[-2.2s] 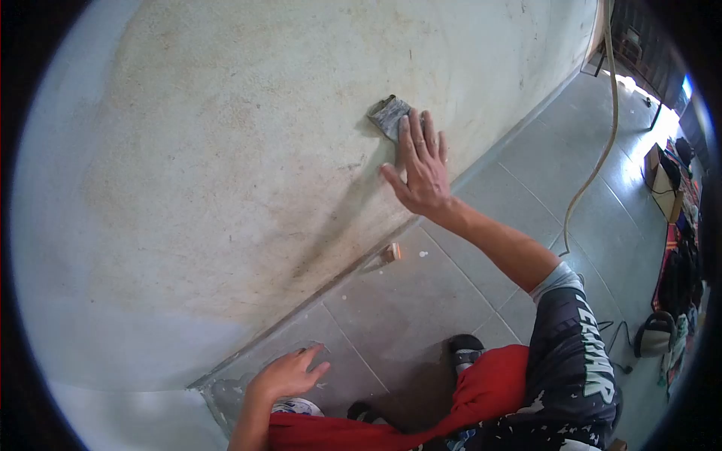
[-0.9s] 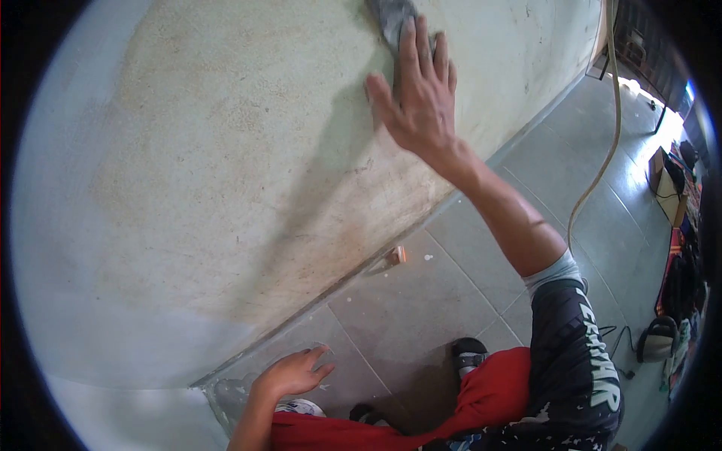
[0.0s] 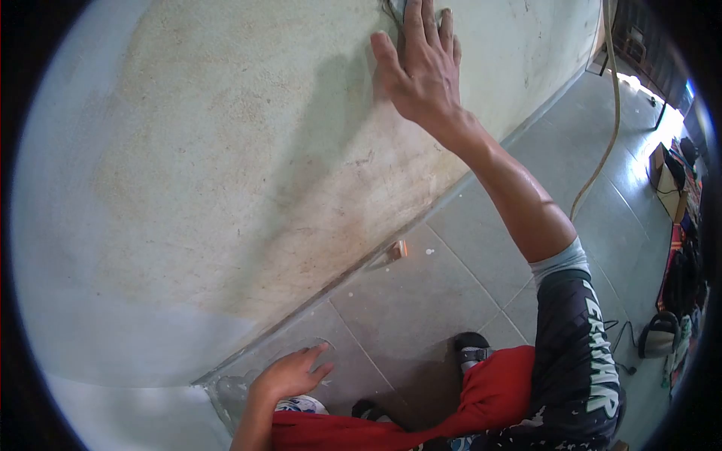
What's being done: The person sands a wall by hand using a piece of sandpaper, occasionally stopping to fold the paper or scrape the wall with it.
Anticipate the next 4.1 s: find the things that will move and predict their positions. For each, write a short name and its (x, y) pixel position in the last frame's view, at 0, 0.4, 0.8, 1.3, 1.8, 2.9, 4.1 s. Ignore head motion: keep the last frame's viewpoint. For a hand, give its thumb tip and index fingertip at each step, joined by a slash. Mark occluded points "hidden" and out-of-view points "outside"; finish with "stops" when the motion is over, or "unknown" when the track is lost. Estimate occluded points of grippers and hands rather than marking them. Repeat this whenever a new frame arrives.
folded gray sandpaper: (399, 9) (394, 36) (389, 133) (384, 125) hidden (421, 105) (457, 213)
right hand: (363, 51)/outside (369, 94)/(409, 38) (375, 175)/(396, 124) (368, 175)/(395, 126) unknown

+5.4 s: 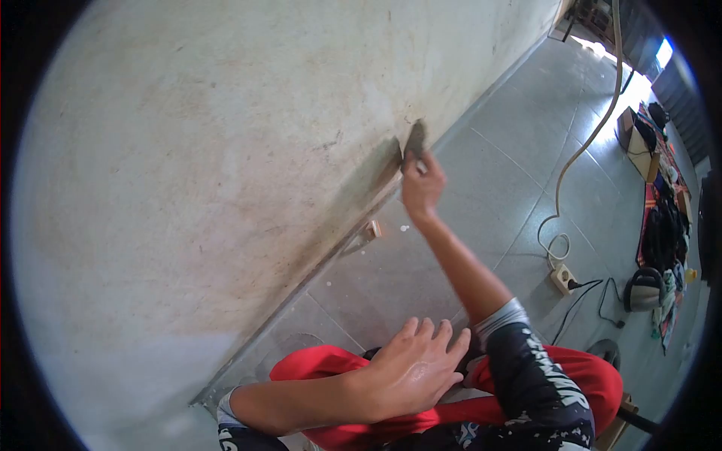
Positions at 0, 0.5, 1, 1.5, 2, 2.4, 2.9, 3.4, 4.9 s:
folded gray sandpaper: (415, 144) (390, 160) (390, 160) (410, 139) (409, 140) (408, 140) (403, 151) (402, 150) hidden
left hand: (457, 366)/(462, 325) (432, 341)/(431, 302) (438, 339)/(433, 302) (437, 333)/(431, 298) unknown
right hand: (409, 149)/(414, 142) (361, 179)/(392, 158) (363, 168)/(392, 153) (387, 145)/(412, 138) unknown

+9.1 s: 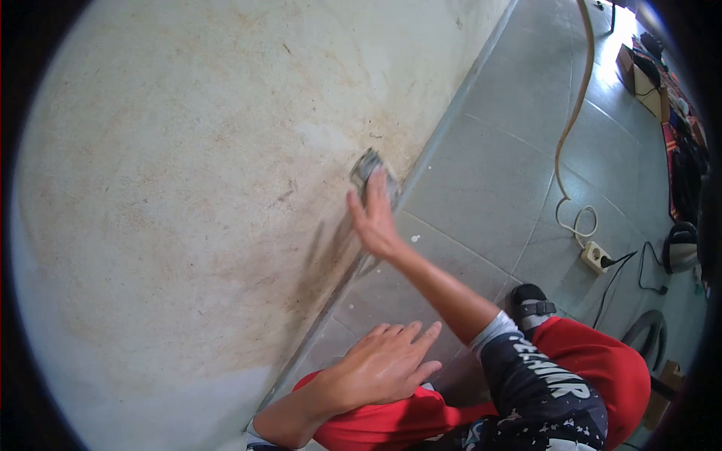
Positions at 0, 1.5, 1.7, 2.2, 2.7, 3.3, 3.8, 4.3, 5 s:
folded gray sandpaper: (372, 174) (405, 142) (399, 137) (408, 132) (399, 141) (379, 170) (376, 175) (377, 172) (413, 117)
left hand: (434, 363)/(429, 321) outside outside (421, 361)/(406, 350) (425, 366)/(415, 342) (393, 415)/(375, 391) (386, 420)/(372, 409) (376, 423)/(362, 412) (367, 424)/(352, 414)
right hand: (347, 187)/(381, 166) (378, 141)/(403, 131) (377, 137)/(399, 133) (380, 153)/(397, 146) (380, 152)/(397, 142) (363, 172)/(386, 156) (360, 179)/(384, 162) (355, 171)/(385, 157) (387, 117)/(409, 119)

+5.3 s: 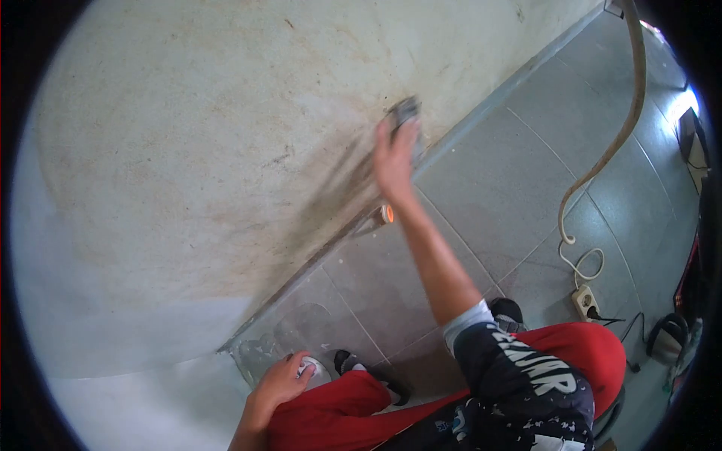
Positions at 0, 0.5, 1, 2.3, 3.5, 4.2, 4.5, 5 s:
folded gray sandpaper: (405, 123) (425, 109) (434, 100) (439, 116) (398, 154) (440, 142) (420, 146) (437, 140)
left hand: (315, 368)/(308, 356) (317, 364)/(311, 350) (316, 360)/(309, 345) (318, 360)/(311, 344) (309, 373)/(302, 357) (315, 356)/(309, 338) (342, 331)/(339, 308) (334, 331)/(332, 308)
right hand: (382, 121)/(416, 115) (389, 110)/(424, 112) (411, 103)/(429, 105) (416, 110)/(436, 124) (390, 154)/(405, 151) (426, 137)/(419, 146) (420, 138)/(428, 144) (429, 138)/(418, 146)

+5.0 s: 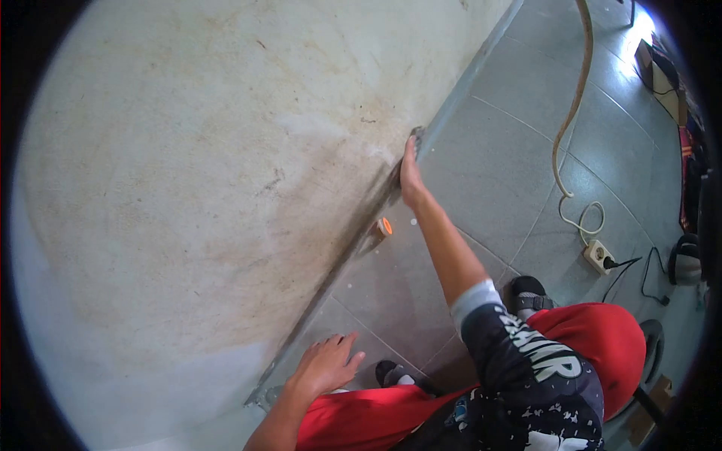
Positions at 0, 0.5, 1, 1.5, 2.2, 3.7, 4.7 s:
folded gray sandpaper: (416, 141) (389, 165) (367, 161) (380, 151) (374, 150) (389, 102) (380, 163)
left hand: (362, 352)/(354, 331) (351, 365)/(342, 345) (344, 370)/(335, 349) (347, 361)/(340, 341) (339, 366)/(332, 347) (351, 363)/(345, 344) (349, 353)/(341, 336)
right hand: (409, 141)/(398, 153) (395, 149)/(389, 159) (365, 162)/(374, 163) (367, 154)/(387, 149) (354, 157)/(377, 149) (364, 113)/(389, 109) (366, 163)/(380, 144)

